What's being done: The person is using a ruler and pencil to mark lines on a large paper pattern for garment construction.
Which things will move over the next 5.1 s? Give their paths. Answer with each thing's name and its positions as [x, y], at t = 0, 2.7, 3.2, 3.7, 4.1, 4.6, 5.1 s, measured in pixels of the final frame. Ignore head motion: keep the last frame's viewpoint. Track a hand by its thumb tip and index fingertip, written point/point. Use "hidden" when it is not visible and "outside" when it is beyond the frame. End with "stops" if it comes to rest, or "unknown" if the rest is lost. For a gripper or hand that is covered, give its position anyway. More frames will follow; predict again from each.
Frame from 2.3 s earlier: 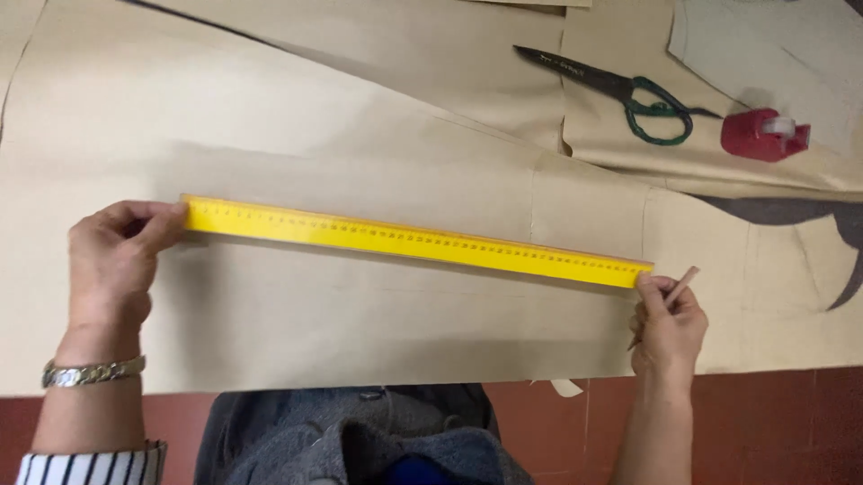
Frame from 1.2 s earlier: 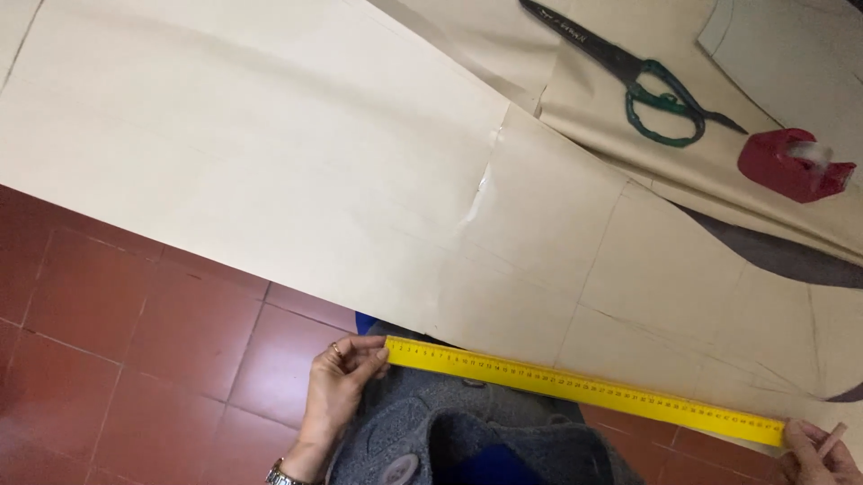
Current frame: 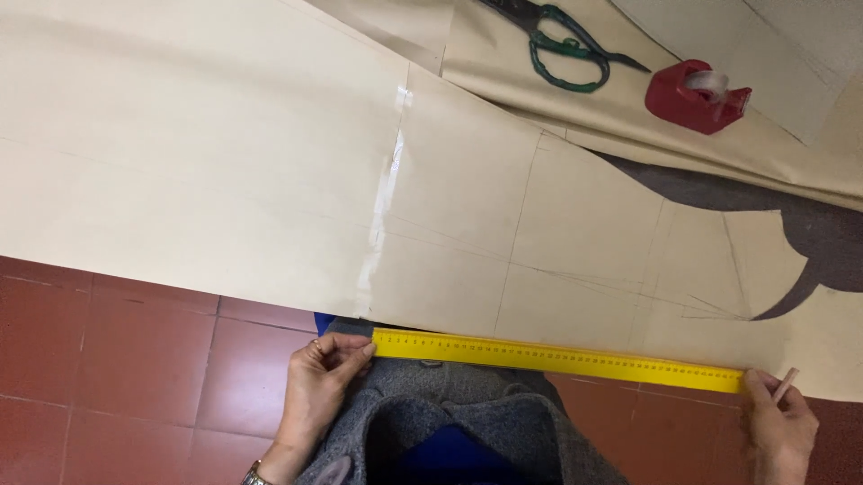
yellow ruler: [558, 360] [403, 304] [239, 255] [206, 202] [201, 201] [163, 216] [140, 211]
wooden pencil: [777, 397] hidden [389, 44] outside outside outside outside
left hand: [371, 350]/[368, 345] [216, 307]/[205, 309] [161, 383]/[160, 379] [163, 292]/[166, 301] [148, 273]/[149, 283] [152, 266]/[155, 285] [158, 268]/[160, 285]

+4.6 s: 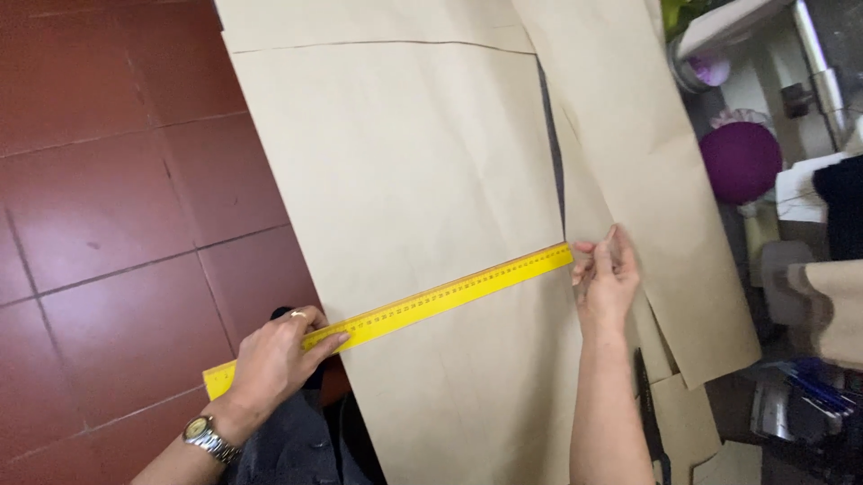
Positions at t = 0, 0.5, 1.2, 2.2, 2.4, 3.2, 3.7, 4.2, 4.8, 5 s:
yellow ruler: [391, 318] [398, 317] [415, 320] [414, 315] [414, 315] [407, 320] [411, 318] [417, 313] [401, 322] [400, 325]
wooden pencil: [603, 245] [591, 278] [500, 323] [507, 317] [493, 305] [553, 297] [446, 303] [377, 325] [595, 230] [606, 232]
left hand: [345, 335]/[321, 337] [344, 338]/[321, 339] [360, 341]/[333, 347] [352, 351]/[340, 345] [352, 347]/[339, 344] [351, 351]/[338, 347] [351, 351]/[338, 347] [351, 351]/[337, 348] [349, 347]/[328, 351] [345, 348]/[326, 355]
right hand: [604, 241]/[607, 226] [570, 264]/[568, 247] [495, 297]/[493, 278] [501, 290]/[495, 274] [473, 291]/[458, 276] [547, 285]/[568, 263] [441, 301]/[429, 292] [361, 330]/[351, 323] [573, 240]/[564, 242] [592, 234]/[582, 237]

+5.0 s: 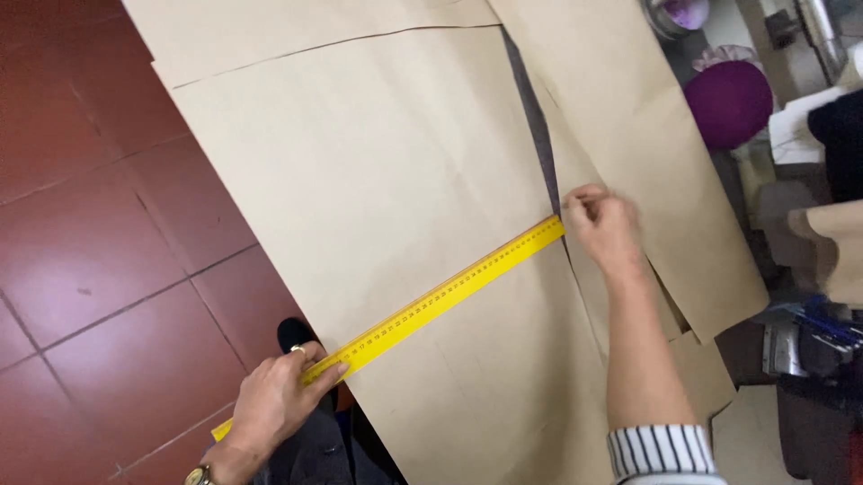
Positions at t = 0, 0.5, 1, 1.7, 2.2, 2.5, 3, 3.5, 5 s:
yellow ruler: [394, 331] [364, 427] [411, 440] [452, 477] [486, 429] [485, 420] [474, 400] [460, 380] [478, 403]
wooden pencil: [588, 203] [493, 429] outside outside outside outside outside outside outside
left hand: [342, 365]/[324, 374] [306, 416]/[267, 409] [321, 370]/[275, 318] [380, 409]/[375, 393] [418, 283]/[407, 255] [396, 247]/[392, 241] [394, 231]/[383, 228] [376, 207]/[367, 203] [405, 235]/[396, 235]
right hand: [574, 208]/[564, 211] [456, 459]/[464, 416] outside outside outside outside outside outside outside

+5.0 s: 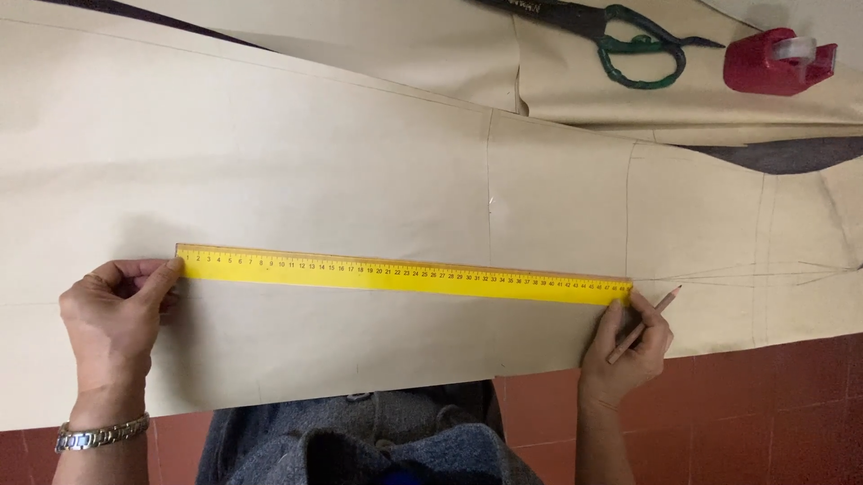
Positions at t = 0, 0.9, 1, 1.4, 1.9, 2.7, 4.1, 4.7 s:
yellow ruler: [405, 276] [400, 275] [394, 274] [386, 273] [409, 270] [399, 275] outside outside
wooden pencil: [643, 325] [645, 324] [645, 324] [646, 323] [462, 257] [326, 226] [341, 277] [244, 182]
left hand: [175, 260]/[170, 269] [177, 260]/[172, 268] [178, 259]/[170, 267] [176, 257]/[170, 266] [256, 283]/[257, 270] [304, 295]/[308, 254] outside [234, 392]/[210, 367]
right hand: [621, 304]/[636, 298] [622, 304]/[636, 298] [624, 304]/[638, 297] [623, 303]/[639, 295] [450, 241]/[429, 245] [296, 232]/[310, 243] [355, 294]/[328, 288] [230, 196]/[220, 190]

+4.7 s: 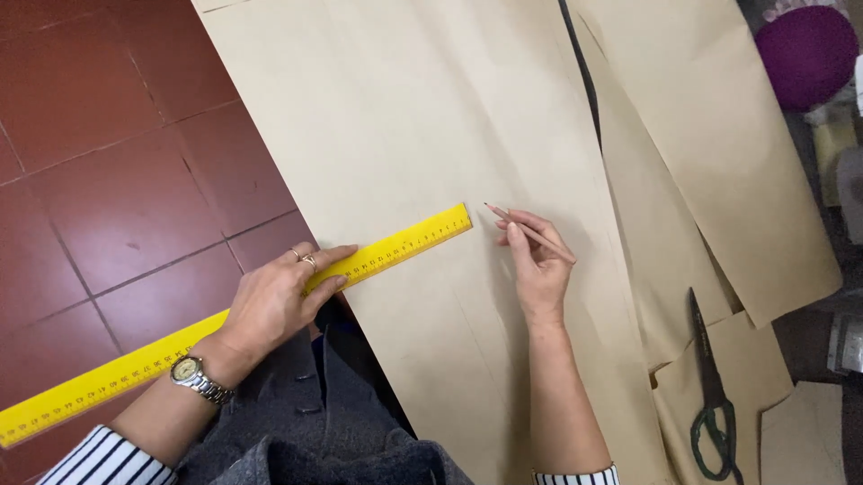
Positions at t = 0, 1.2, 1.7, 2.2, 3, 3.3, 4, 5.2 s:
yellow ruler: [227, 323] [251, 307] [254, 307] [261, 306] [260, 306] [249, 315] hidden [478, 352]
wooden pencil: [530, 232] [535, 238] [532, 239] [527, 244] [527, 242] [539, 237] [500, 274] outside
right hand: [515, 226]/[512, 214] [516, 229]/[512, 225] [512, 230]/[508, 226] [507, 232]/[501, 230] [507, 231]/[499, 232] [521, 227]/[511, 224] [498, 297]/[486, 275] outside

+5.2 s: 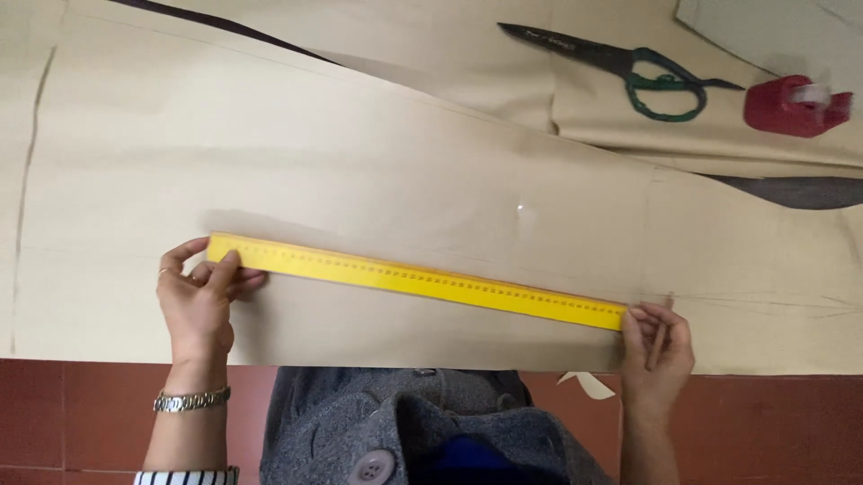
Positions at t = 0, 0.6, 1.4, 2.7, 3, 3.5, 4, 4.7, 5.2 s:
yellow ruler: [417, 282] [368, 260] [360, 252] [360, 252] [373, 254] [382, 256] [381, 256] stops
wooden pencil: [661, 331] [593, 330] [598, 325] [593, 323] stops
left hand: [229, 255]/[202, 246] [172, 230]/[169, 227] [180, 222]/[179, 219] stops
right hand: [629, 315]/[643, 309] [576, 315]/[578, 308] [583, 307]/[586, 301] stops

